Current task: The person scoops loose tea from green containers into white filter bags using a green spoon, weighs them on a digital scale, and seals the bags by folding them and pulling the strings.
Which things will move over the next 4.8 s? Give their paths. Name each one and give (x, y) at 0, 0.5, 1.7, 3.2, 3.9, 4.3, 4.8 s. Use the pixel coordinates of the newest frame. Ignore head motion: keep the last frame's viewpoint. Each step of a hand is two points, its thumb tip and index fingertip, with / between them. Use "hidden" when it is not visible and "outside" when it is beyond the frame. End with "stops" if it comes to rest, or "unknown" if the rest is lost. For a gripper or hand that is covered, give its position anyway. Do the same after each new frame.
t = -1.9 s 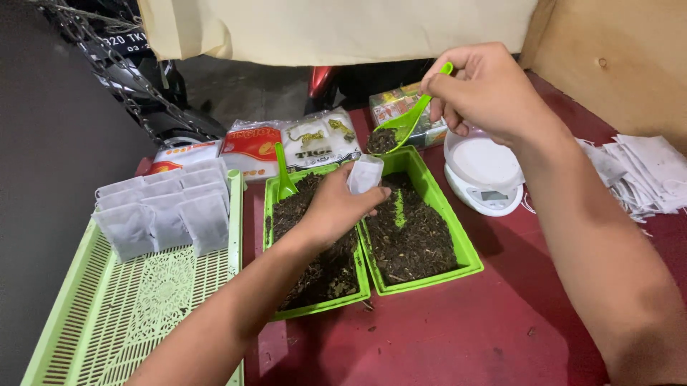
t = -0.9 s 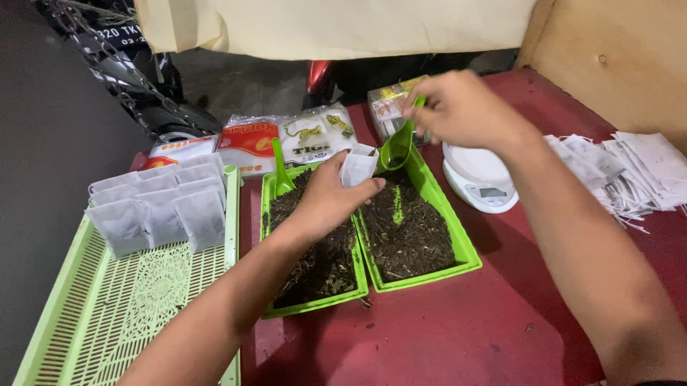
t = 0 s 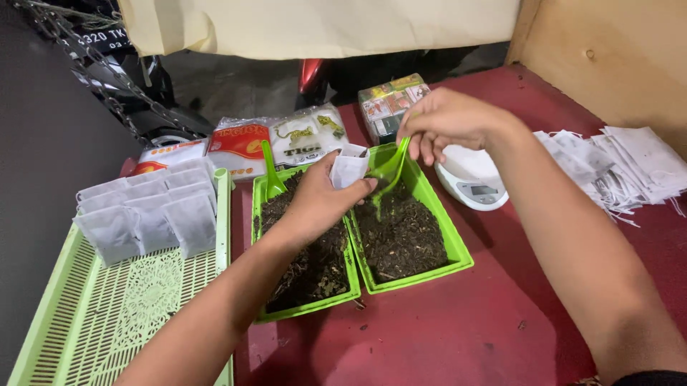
green plastic spoon: (395, 163) (393, 111) (399, 176) (381, 98) (392, 198) (393, 144) (381, 115)
right hand: (405, 133)/(399, 137) (405, 78)/(402, 92) (392, 162)/(398, 167) (393, 68)/(389, 80) (394, 180)/(386, 184) (405, 117)/(399, 126) (393, 83)/(385, 94)

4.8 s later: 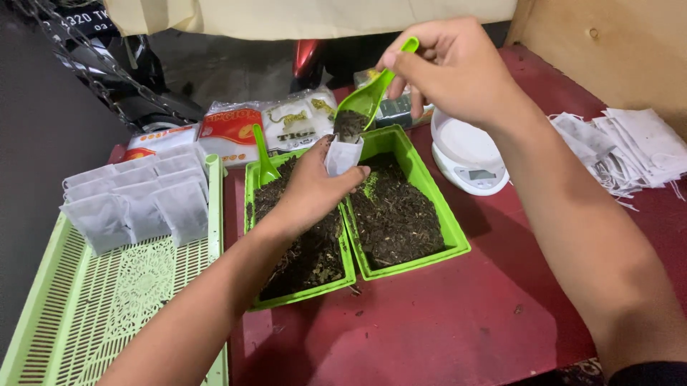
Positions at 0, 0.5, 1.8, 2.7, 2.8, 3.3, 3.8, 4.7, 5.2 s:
green plastic spoon: (375, 91) (366, 85) (392, 112) (381, 70) (387, 94) (376, 182) stops
white drawstring filter bag: (343, 157) (342, 155) (341, 155) (338, 154) (337, 153) (337, 149) (288, 158) (293, 183) (289, 188)
left hand: (367, 168)/(352, 154) (366, 166)/(353, 152) (362, 165)/(352, 150) (363, 165)/(346, 155) (362, 164)/(346, 152) (359, 158)/(338, 135) (290, 126)/(299, 128) (277, 170)/(279, 168) (281, 169)/(285, 168)
right hand: (389, 59)/(380, 72) (385, 61)/(372, 63) (409, 79)/(404, 91) (397, 26)/(394, 43) (402, 55)/(392, 61) (378, 122)/(369, 102) (310, 153)/(294, 142) (307, 154)/(304, 155) (300, 166)/(292, 162)

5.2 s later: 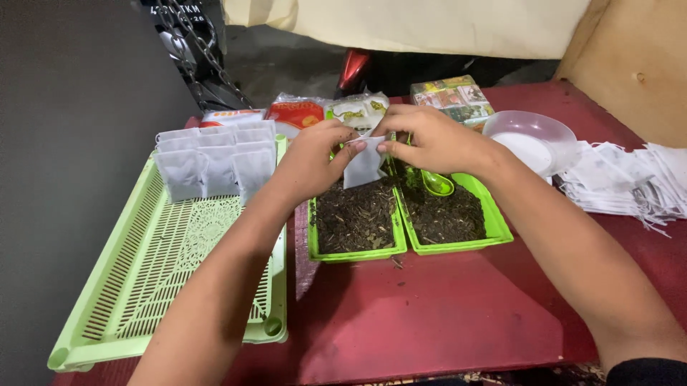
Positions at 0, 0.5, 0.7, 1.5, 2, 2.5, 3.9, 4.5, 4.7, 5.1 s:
white drawstring filter bag: (363, 162) (367, 152) (365, 147) (351, 145) (354, 153) (368, 145) (390, 170) (395, 171) (402, 172) (406, 165)
left hand: (358, 145)/(359, 146) (353, 148)/(348, 141) (352, 152)/(350, 134) (359, 162)/(359, 142) (363, 148)/(361, 144) (350, 129)/(348, 116) (377, 151)/(382, 148) (381, 150)/(386, 144) (381, 151)/(388, 149) (388, 158)/(391, 156)
right hand: (380, 142)/(371, 139) (383, 130)/(383, 122) (383, 123)/(387, 120) (375, 127)/(373, 119) (373, 126)/(372, 122) (384, 116)/(383, 109) (423, 167)/(414, 163) (423, 169)/(420, 160) (424, 176)/(426, 159) (431, 156)/(427, 158)

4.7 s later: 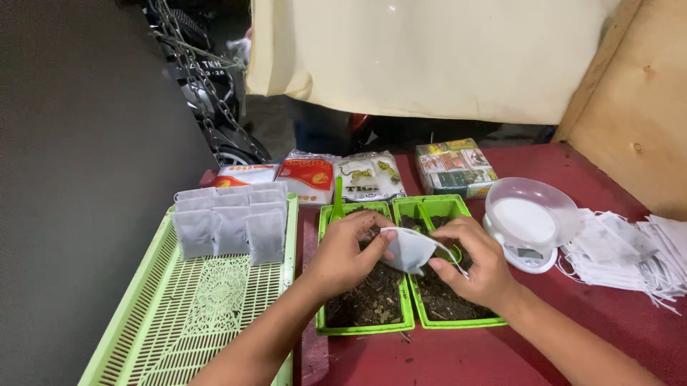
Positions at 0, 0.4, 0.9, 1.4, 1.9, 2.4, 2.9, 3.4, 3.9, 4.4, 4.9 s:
white drawstring filter bag: (409, 251) (413, 245) (413, 253) (413, 251) (413, 256) (414, 257) (415, 252) (394, 238) (279, 239) (223, 255) (229, 243)
left hand: (389, 232)/(396, 228) (395, 238)/(399, 236) (405, 251)/(407, 246) (407, 251)/(408, 243) (408, 256)/(411, 248) (407, 256)/(411, 252) (404, 242)/(405, 240) (377, 230)/(373, 224) (252, 236)/(250, 233) (193, 250)/(192, 253) (200, 235)/(198, 238)
right hand: (430, 256)/(432, 238) (437, 236)/(433, 237) (432, 243)/(427, 242) (421, 255)/(426, 249) (421, 254)/(420, 253) (425, 253)/(424, 254) (430, 246)/(427, 239) (403, 221)/(405, 218) (277, 220)/(277, 214) (237, 237)/(236, 237) (238, 224)/(242, 223)

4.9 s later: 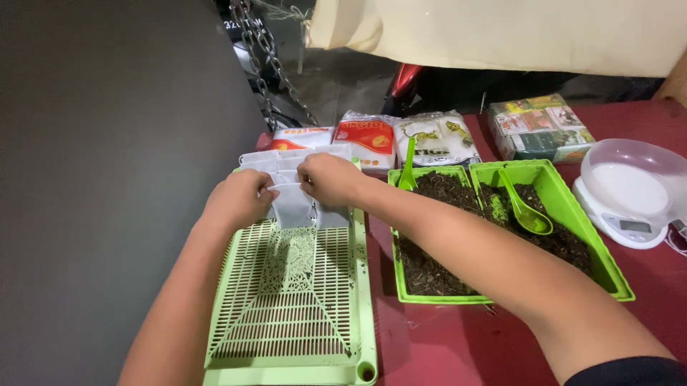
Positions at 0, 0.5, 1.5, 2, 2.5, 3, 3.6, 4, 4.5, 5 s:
white drawstring filter bag: hidden hidden hidden hidden hidden outside outside outside (595, 172) (495, 199)
left hand: (270, 196)/(268, 199) (278, 196)/(275, 195) (425, 202)/(421, 188) (635, 201)/(629, 195) outside outside outside outside (561, 172)/(558, 163) (482, 190)/(480, 185)
right hand: (306, 186)/(310, 185) (305, 186)/(312, 182) (434, 192)/(440, 187) outside outside outside outside outside (649, 177)/(659, 171) (507, 191)/(497, 177)

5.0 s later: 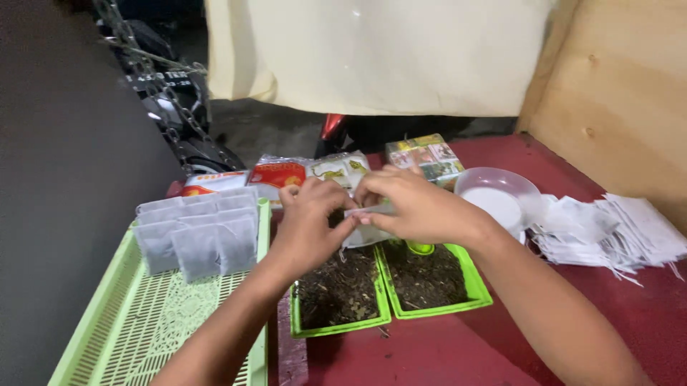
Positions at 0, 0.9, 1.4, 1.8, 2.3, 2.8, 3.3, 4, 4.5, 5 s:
white drawstring filter bag: (365, 227) (359, 219) (360, 223) (352, 215) (348, 220) (348, 226) (343, 232) (348, 252) (344, 235) (344, 230)
left hand: (355, 221)/(352, 216) (358, 219)/(348, 222) (358, 228)/(354, 228) (348, 219)/(343, 227) (340, 219)/(331, 227) (339, 221)/(326, 228) (365, 265)/(346, 186) (369, 265)/(375, 236) (359, 251)/(361, 226) (360, 246)/(360, 227)
right hand: (366, 220)/(359, 208) (362, 212)/(373, 217) (366, 214)/(370, 220) (365, 217)/(365, 201) (369, 229)/(355, 223) (362, 241)/(358, 236) (356, 232)/(356, 227) (354, 232)/(353, 231) (360, 241)/(366, 241) (400, 225)/(398, 216)

